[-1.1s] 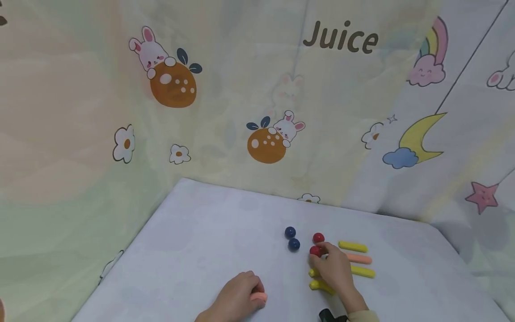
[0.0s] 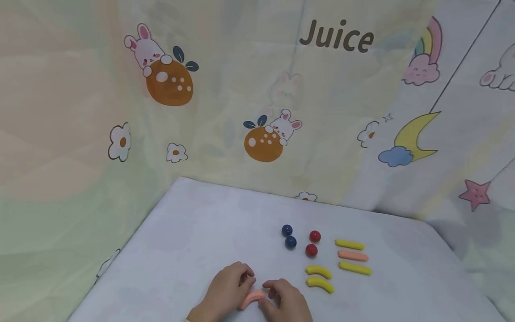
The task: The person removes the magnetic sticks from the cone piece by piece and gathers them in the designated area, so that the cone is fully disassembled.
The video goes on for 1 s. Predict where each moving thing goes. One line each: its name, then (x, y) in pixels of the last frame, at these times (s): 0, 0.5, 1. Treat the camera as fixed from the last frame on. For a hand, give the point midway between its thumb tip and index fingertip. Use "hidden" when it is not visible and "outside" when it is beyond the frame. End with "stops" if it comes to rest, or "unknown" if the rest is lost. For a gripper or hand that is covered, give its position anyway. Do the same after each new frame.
curved pink magnetic stick: (253, 296) (283, 299) (318, 298)
right hand: (262, 297) (290, 302) (328, 301)

